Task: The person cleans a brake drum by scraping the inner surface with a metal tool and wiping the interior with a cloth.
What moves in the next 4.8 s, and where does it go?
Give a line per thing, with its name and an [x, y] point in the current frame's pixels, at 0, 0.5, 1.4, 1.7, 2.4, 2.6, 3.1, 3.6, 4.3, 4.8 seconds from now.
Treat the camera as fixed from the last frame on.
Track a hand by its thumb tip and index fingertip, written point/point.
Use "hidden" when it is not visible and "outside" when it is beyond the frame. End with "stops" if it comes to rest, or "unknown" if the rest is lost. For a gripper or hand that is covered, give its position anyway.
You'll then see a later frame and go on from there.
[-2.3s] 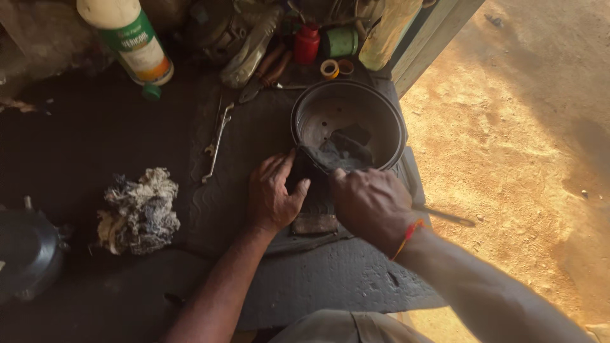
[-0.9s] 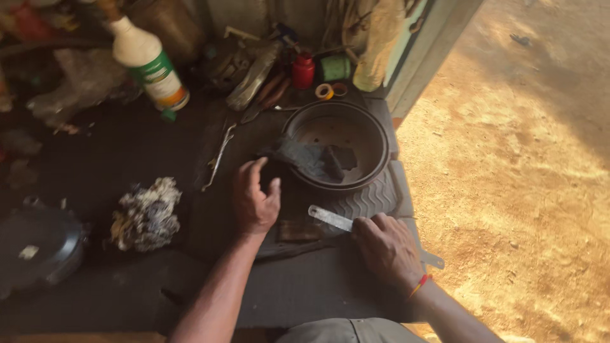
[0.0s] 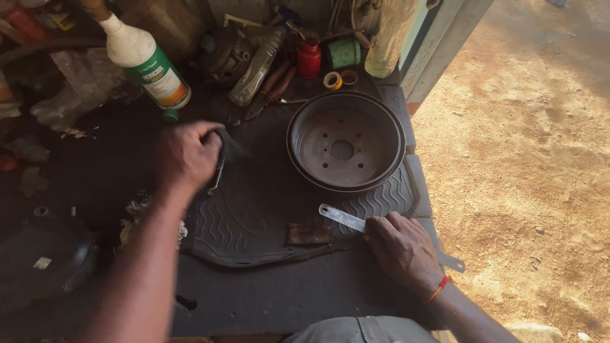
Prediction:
long flat metal scraper blade: [391, 237] [350, 220] [306, 207] [307, 199] [308, 207] [308, 208] [337, 209] [389, 223] [392, 216] [395, 214]
dark wiping cloth: [229, 152] [257, 169] [247, 159] [246, 160] [246, 160] [247, 159] [247, 158] [284, 141] [350, 80] [397, 126]
left hand: [218, 130]/[220, 122] [262, 166]/[263, 160] [264, 167]/[267, 163] [263, 168]/[266, 163] [265, 167]/[266, 164] [263, 167]/[266, 164] [256, 158]/[255, 159] [284, 139]/[278, 139] [349, 83]/[348, 80] [408, 154]/[405, 155]
right hand: [367, 235]/[368, 223] [341, 220]/[334, 197] [287, 176]/[279, 144] [280, 160]/[279, 140] [288, 176]/[281, 144] [286, 174]/[280, 145] [338, 178]/[351, 143] [397, 198]/[418, 173] [400, 190]/[420, 166] [404, 188]/[424, 165]

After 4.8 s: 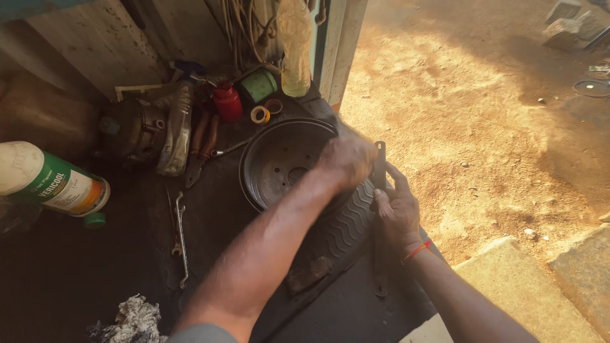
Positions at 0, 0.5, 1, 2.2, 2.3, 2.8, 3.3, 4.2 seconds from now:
long flat metal scraper blade: [380, 219] [376, 223] [399, 206] [425, 192] [397, 200] [458, 109] [418, 90] [438, 96]
dark wiping cloth: [345, 133] [302, 218] [159, 252] stops
left hand: [367, 158]/[365, 160] [283, 251]/[278, 258] [207, 242]/[200, 219] [240, 225]/[227, 215] [240, 225]/[229, 216] stops
right hand: [377, 192]/[386, 164] [374, 194]/[383, 165] [399, 181]/[399, 151] [407, 161]/[395, 173] [404, 176]/[394, 171] [430, 131]/[418, 141] [389, 116]/[379, 131] [395, 126]/[387, 141]

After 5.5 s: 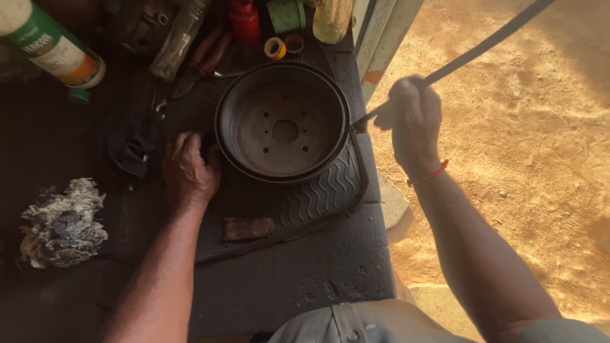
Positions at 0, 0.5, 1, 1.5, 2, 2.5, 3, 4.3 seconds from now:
long flat metal scraper blade: [456, 65] [440, 67] [436, 72] [465, 149] [363, 218] [380, 225] [394, 228] [406, 237]
right hand: [404, 85]/[388, 97] [396, 86]/[383, 99] [383, 98]/[371, 114] [371, 146]/[372, 148] [340, 170]/[343, 164] [346, 169]/[348, 165] [341, 169]/[347, 167] [358, 174]/[353, 170]

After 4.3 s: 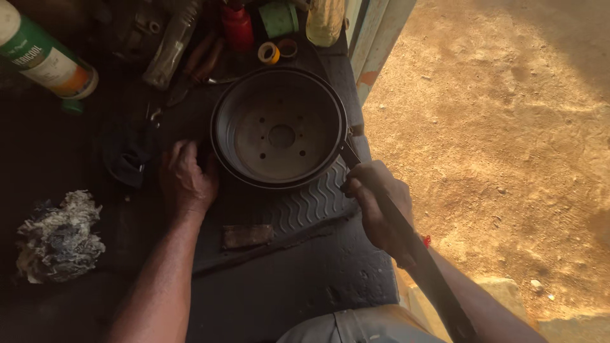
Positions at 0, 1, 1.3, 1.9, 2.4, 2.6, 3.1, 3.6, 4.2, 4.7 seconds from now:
round metal brake drum: [278, 129] [278, 129] [278, 129] [281, 126] [279, 130] [276, 131] [270, 133] [272, 136] stops
long flat metal scraper blade: [408, 240] [429, 159] [427, 132] [417, 147] [427, 165] [406, 134] [411, 134] [416, 107] [385, 59] [410, 87]
left hand: [212, 156]/[199, 146] [211, 154]/[197, 142] [213, 155]/[197, 143] [224, 136]/[200, 128] [220, 125]/[211, 107] [217, 122]/[208, 103] [218, 114]/[216, 94] [223, 115]/[224, 96] stops
right hand: [357, 179]/[352, 175] [372, 133]/[360, 129] [374, 118]/[361, 115] [365, 118]/[359, 104] [370, 124]/[361, 110] [360, 111]/[350, 98] [357, 107]/[347, 96] [349, 95]/[339, 86] [329, 70]/[319, 64] [348, 85]/[339, 78]

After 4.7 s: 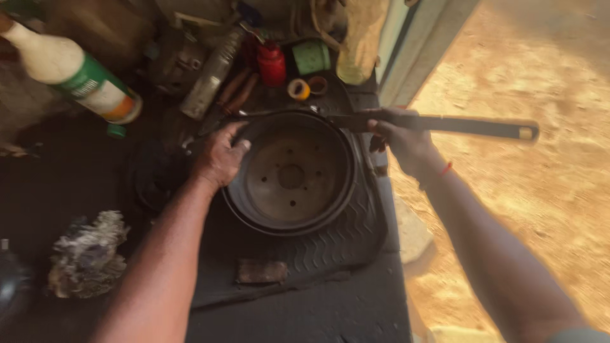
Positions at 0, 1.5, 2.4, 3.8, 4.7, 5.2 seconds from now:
round metal brake drum: [290, 172] [285, 159] [291, 167] [327, 134] [209, 150] [263, 163]
long flat metal scraper blade: [432, 125] [381, 252] [422, 324] [430, 320] [422, 317] [426, 319]
left hand: [246, 141]/[246, 123] [240, 147]/[231, 129] [248, 158]/[236, 133] [308, 121]/[345, 106] [182, 175]/[143, 148] [222, 174]/[203, 137]
right hand: [369, 120]/[360, 111] [353, 205]/[349, 190] [394, 250]/[391, 235] [400, 256]/[401, 240] [392, 251]/[395, 235] [396, 254]/[399, 237]

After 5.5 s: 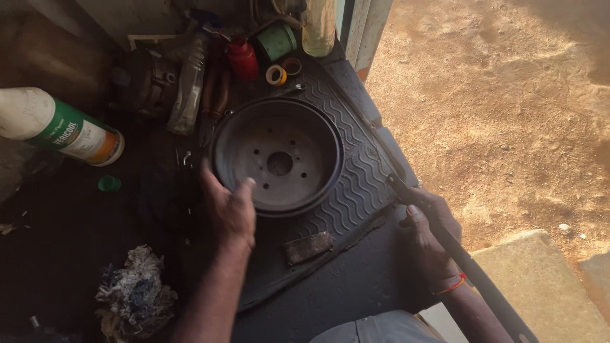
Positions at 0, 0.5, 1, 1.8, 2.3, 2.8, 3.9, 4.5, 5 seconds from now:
round metal brake drum: [277, 157] [293, 157] [293, 157] [293, 157] [293, 157] [293, 157] [293, 157] [287, 158] [314, 155]
long flat metal scraper blade: [461, 257] [461, 257] [453, 252] [450, 254] [493, 253] [439, 224] [440, 224] [439, 218] [494, 230]
small brown rectangular block: [309, 248] [309, 248] [295, 243] hidden hidden hidden hidden hidden hidden
left hand: [252, 181]/[206, 160] [262, 190]/[226, 167] [288, 251]/[280, 239] [232, 193]/[219, 178] [231, 193]/[219, 188] [231, 194]/[220, 188] [219, 175]/[216, 171] [237, 147]/[226, 134] [234, 151]/[226, 147]
right hand: [412, 206]/[411, 189] [414, 208]/[413, 193] [409, 208]/[410, 191] [409, 207]/[411, 188] [432, 202]/[428, 180] [394, 185]/[391, 167] [387, 185]/[388, 168] [392, 176]/[391, 160] [432, 177]/[423, 159]

